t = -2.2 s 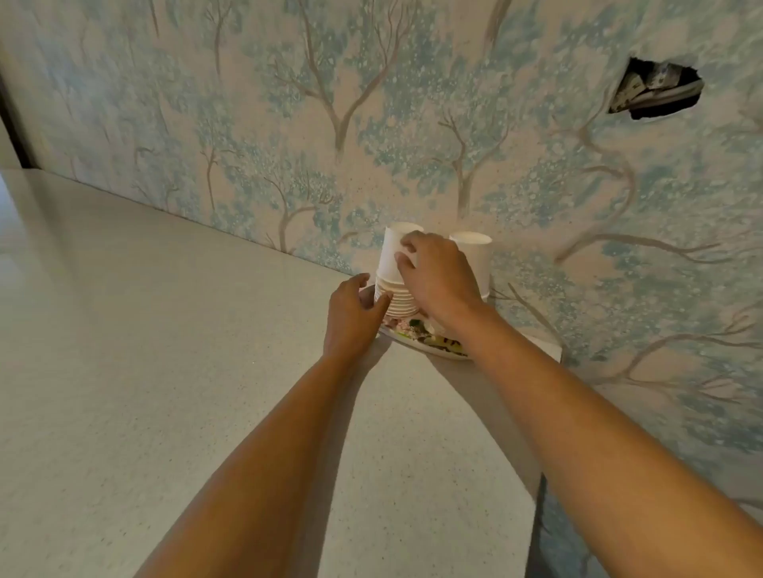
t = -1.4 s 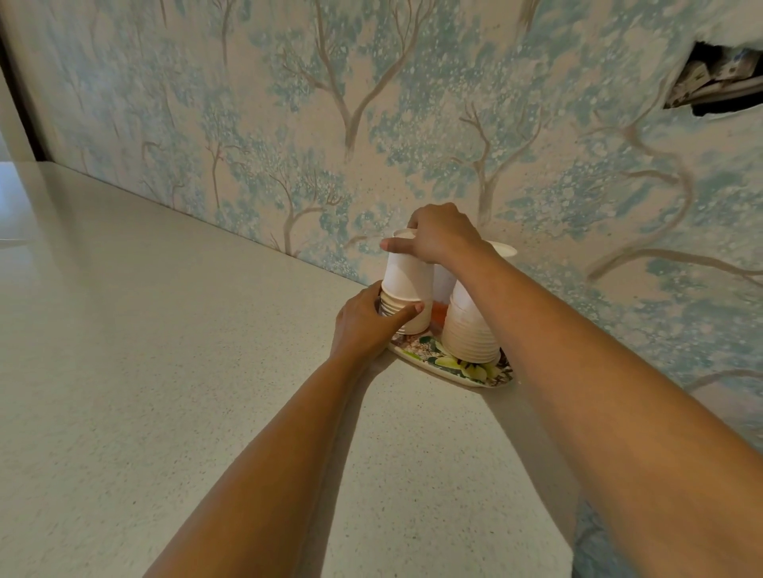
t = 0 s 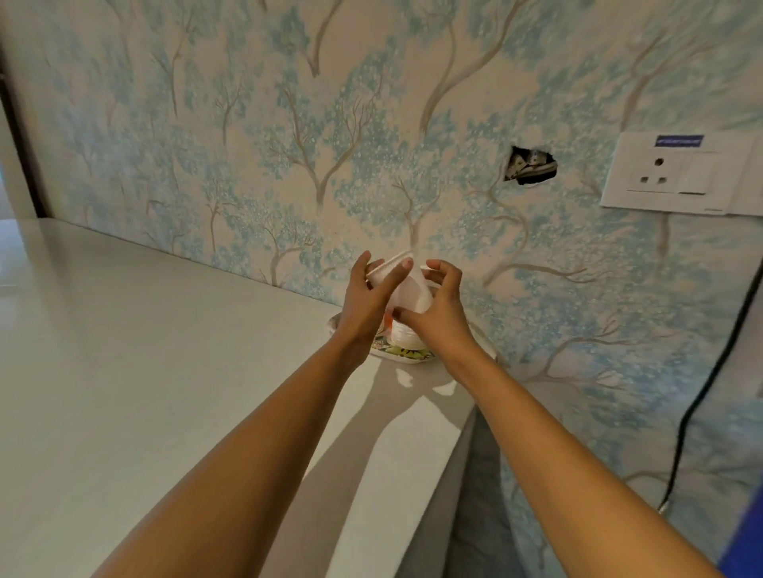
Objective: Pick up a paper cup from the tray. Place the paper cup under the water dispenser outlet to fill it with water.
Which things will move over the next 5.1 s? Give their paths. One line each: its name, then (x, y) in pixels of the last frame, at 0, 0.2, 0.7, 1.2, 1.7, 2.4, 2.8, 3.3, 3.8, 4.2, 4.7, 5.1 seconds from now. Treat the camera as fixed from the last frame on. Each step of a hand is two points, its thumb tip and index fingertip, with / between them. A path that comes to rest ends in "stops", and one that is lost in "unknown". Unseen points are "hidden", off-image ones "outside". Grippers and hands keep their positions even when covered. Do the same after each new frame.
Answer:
white paper cup: (403, 286) (414, 316) (486, 508) outside hidden outside outside outside outside outside outside outside
left hand: (406, 265)/(372, 253) (433, 294)/(384, 278) (563, 563)/(469, 434) unknown
right hand: (390, 309)/(429, 263) (398, 345)/(432, 288) outside/(528, 470) unknown

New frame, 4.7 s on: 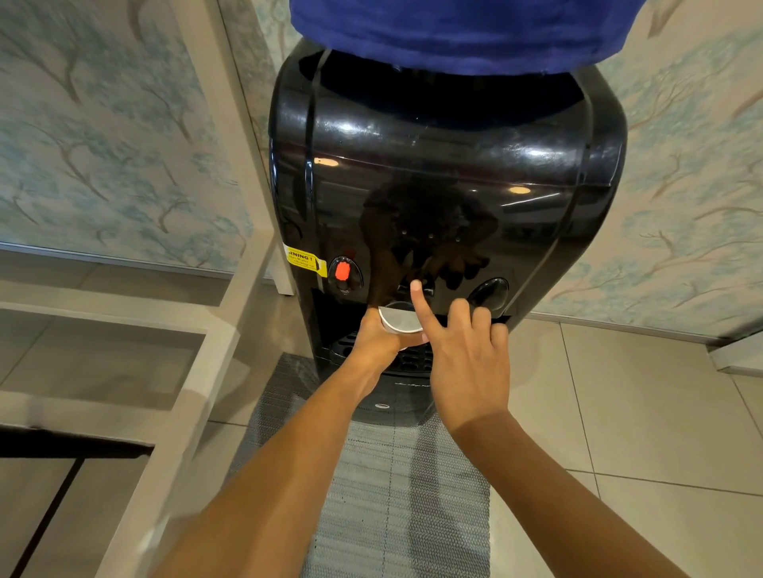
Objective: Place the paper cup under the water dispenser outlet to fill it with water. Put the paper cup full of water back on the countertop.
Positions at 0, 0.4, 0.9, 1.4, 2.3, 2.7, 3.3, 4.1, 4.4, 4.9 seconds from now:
white paper cup: (402, 321) (402, 321) (405, 322) (405, 322) (406, 324) (402, 332) (353, 351) (48, 165) outside hidden
left hand: (433, 336)/(419, 315) (435, 335)/(421, 311) (439, 330)/(424, 312) (437, 332)/(419, 316) (436, 339)/(414, 308) (426, 361)/(402, 319) (379, 383)/(353, 327) (52, 188)/(7, 118) unknown
right hand: (454, 341)/(427, 277) (456, 341)/(427, 278) (455, 342)/(426, 278) (457, 341)/(425, 277) (455, 370)/(429, 298) (431, 376)/(445, 341) (343, 391)/(362, 333) (33, 225)/(88, 119) outside unknown

